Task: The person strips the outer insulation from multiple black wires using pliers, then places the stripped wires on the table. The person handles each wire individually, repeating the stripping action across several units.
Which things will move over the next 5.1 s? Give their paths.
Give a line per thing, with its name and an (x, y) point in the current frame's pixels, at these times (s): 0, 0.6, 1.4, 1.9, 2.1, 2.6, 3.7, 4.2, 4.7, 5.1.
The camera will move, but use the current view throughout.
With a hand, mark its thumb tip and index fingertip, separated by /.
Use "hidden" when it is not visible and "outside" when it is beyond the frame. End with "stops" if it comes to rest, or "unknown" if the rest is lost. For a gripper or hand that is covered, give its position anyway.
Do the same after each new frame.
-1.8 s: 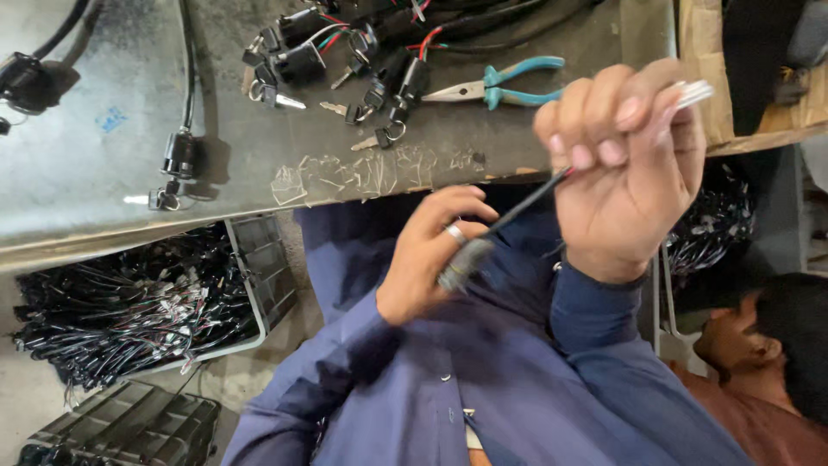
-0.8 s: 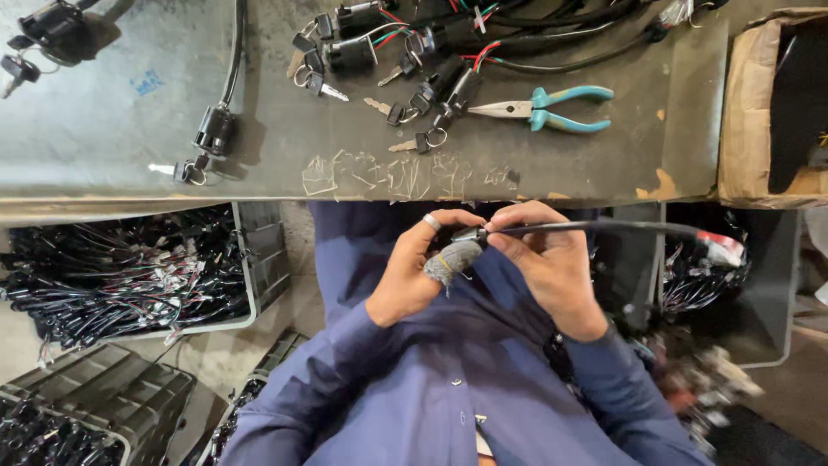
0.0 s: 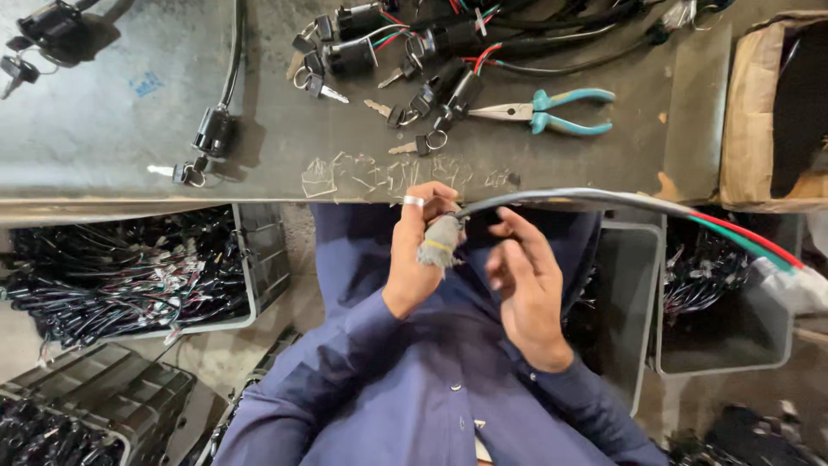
teal-handled needle-nose pliers: (540, 113) (540, 113) (574, 201) (494, 263) (495, 269) (513, 250) (498, 251) (490, 252) (482, 263) (495, 266)
black key switch with cable: (455, 215) (486, 251) (326, 233) (421, 267) (431, 276) (427, 256) (428, 239) (423, 231) (427, 238) (412, 266)
left hand: (462, 223)/(455, 197) (495, 272)/(495, 235) (373, 246)/(369, 233) (451, 261)/(454, 233) (457, 265)/(467, 235) (463, 265)/(467, 231) (462, 246)/(453, 234) (433, 233)/(429, 217) (450, 260)/(451, 224) (474, 292)/(490, 246)
right hand: (490, 254)/(493, 216) (493, 272)/(486, 250) (541, 221)/(566, 205) (499, 290)/(480, 251) (498, 283)/(487, 245) (522, 270)/(501, 228) (504, 268)/(491, 242) (495, 259)/(496, 243) (478, 271)/(483, 252) (477, 273)/(469, 248)

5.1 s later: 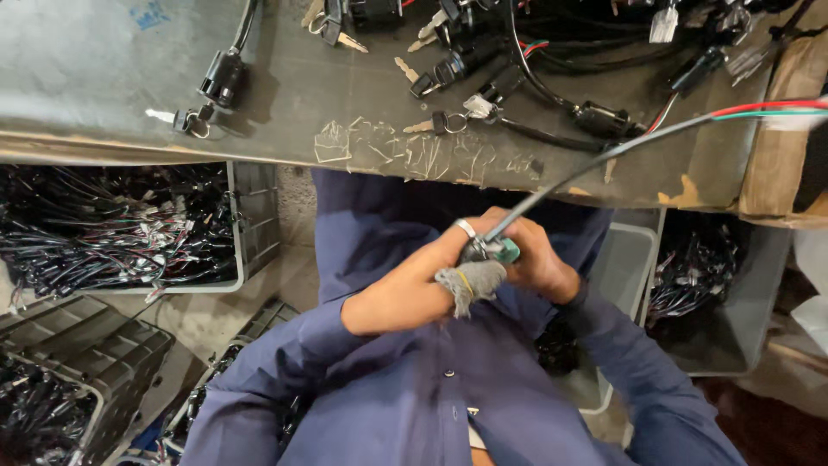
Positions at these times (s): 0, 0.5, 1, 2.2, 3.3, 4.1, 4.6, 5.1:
teal-handled needle-nose pliers: (505, 251) (530, 255) (552, 151) (552, 151) (537, 258) (507, 245) (511, 256) (521, 261)
black key switch with cable: (481, 245) outside stops
black key switch with cable: hidden hidden hidden (493, 22) (477, 208) (471, 224) (482, 253) (470, 247)
left hand: (489, 277)/(507, 230) (352, 212)/(342, 172) (480, 131)/(510, 86) (587, 94)/(597, 76) (479, 236)/(476, 202) (476, 244)/(473, 212) (480, 278)/(517, 245) (457, 268)/(469, 229)
right hand: (484, 257)/(478, 231) (523, 252)/(522, 228) (590, 149)/(593, 127) (641, 195)/(698, 142) (522, 279)/(527, 251) (505, 258)/(508, 236) (501, 269)/(502, 242) (511, 277)/(524, 255)

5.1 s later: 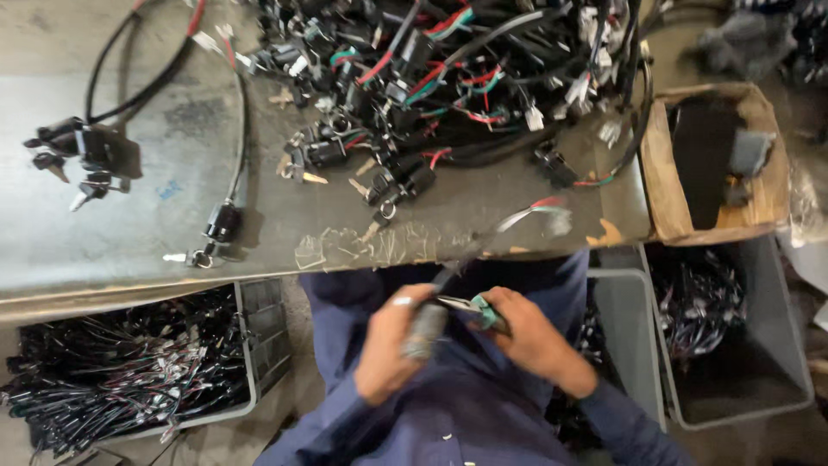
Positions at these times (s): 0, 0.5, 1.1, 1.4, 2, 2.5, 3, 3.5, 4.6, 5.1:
teal-handled needle-nose pliers: (481, 311) (460, 209) (460, 209) (460, 209) (460, 209) (460, 209) (460, 209) (460, 209) (460, 209) (473, 313)
black key switch with cable: (432, 306) (241, 192) stops
black key switch with cable: (555, 166) (555, 166) (581, 258) (508, 308) (467, 288) (457, 289) (460, 319) (436, 298) (439, 284) (436, 272)
left hand: (422, 325)/(424, 289) (393, 215)/(401, 174) (557, 283)/(572, 254) (497, 326)/(498, 298) (460, 312)/(464, 296) (446, 311)/(446, 270) (443, 336)/(450, 305) (427, 299)/(425, 284) (428, 287)/(426, 276) (425, 279)/(430, 263)
right hand: (477, 327)/(482, 305) (592, 200)/(594, 173) (691, 174)/(640, 167) (666, 226)/(638, 241) (582, 226)/(544, 235) (473, 296)/(473, 280) (468, 319)/(471, 309) (456, 317)/(442, 292) (459, 251)/(469, 227) (465, 342)/(459, 300)

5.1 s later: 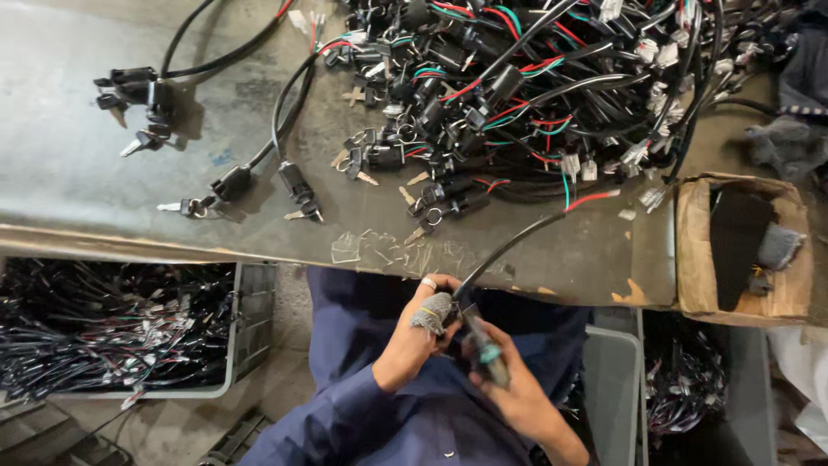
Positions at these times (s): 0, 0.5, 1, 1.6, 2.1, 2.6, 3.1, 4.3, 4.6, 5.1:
teal-handled needle-nose pliers: (486, 349) (487, 355) (499, 328) (488, 322) (475, 326) (470, 328) (469, 330) (490, 343) (537, 263) (536, 260)
black key switch with cable: (455, 300) (457, 343) (451, 314) (445, 308) (435, 302) (435, 302) (435, 304) (444, 332) (235, 184) (197, 131)
left hand: (451, 307)/(459, 292) (460, 346)/(472, 328) (458, 338)/(457, 308) (455, 319)/(449, 315) (433, 319)/(427, 295) (431, 324)/(428, 290) (431, 326)/(429, 289) (439, 350)/(437, 305) (271, 222)/(233, 180) (483, 213)/(486, 198)
right hand: (475, 377)/(476, 333) (495, 377)/(481, 327) (508, 354)/(493, 310) (503, 344)/(486, 307) (483, 338)/(480, 321) (467, 351)/(468, 325) (479, 355)/(470, 322) (479, 355)/(487, 335) (526, 290)/(541, 256) (562, 292)/(538, 254)

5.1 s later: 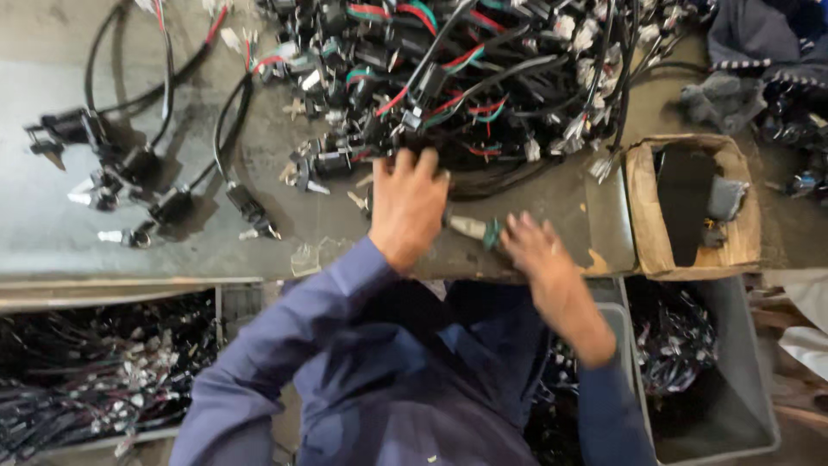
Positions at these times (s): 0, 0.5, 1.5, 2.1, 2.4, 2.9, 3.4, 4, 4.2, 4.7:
teal-handled needle-nose pliers: (492, 233) (492, 173) stops
black key switch with cable: (420, 185) (470, 201) (483, 317) (447, 305) (438, 314) (438, 331) (440, 331) (411, 313) (414, 316) (456, 344)
left hand: (440, 194)/(440, 179) (465, 226)/(474, 192) (466, 338)/(473, 313) (448, 329)/(447, 305) (431, 336)/(432, 305) (431, 359)/(439, 321) (436, 356)/(442, 318) (416, 321)/(415, 301) (421, 327)/(417, 289) (464, 348)/(459, 309)
right hand: (529, 259)/(500, 226) (540, 171)/(503, 164) (620, 228)/(585, 254) (470, 296)/(465, 293) (455, 323)/(454, 314) (453, 338)/(462, 291) (456, 334)/(470, 288) (429, 346)/(425, 314) (436, 354)/(427, 320) (464, 348)/(455, 334)

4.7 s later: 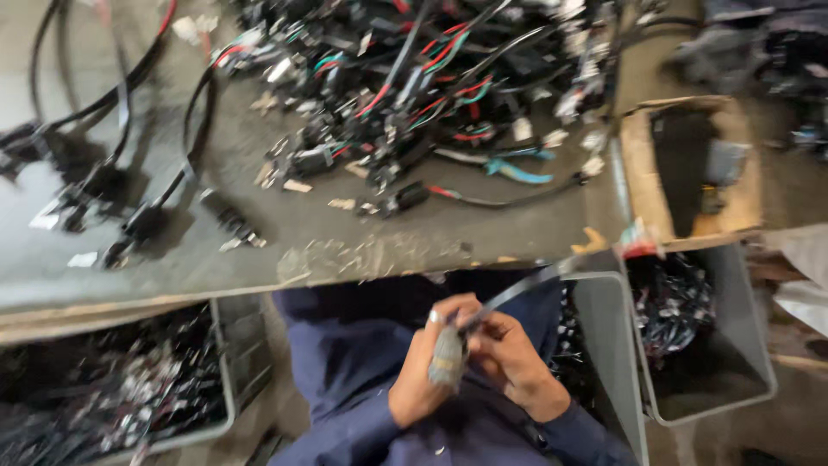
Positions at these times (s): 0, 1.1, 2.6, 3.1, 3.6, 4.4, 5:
teal-handled needle-nose pliers: (495, 163) (559, 157) (481, 298) (473, 303) (466, 308) (465, 303) (488, 226)
black key switch with cable: (463, 331) (407, 269) (436, 282) (429, 276) (429, 278) (429, 282) (249, 202)
left hand: (472, 335)/(464, 296) (391, 258)/(400, 260) (443, 298)/(436, 284) (426, 293)/(421, 266) (428, 298)/(424, 265) (427, 318)/(421, 254) (354, 212)/(339, 152)
right hand: (471, 334)/(462, 319) (551, 180)/(576, 157) (499, 317)/(479, 284) (482, 308)/(479, 297) (464, 327)/(460, 304) (457, 320)/(461, 300) (490, 242)/(497, 200)

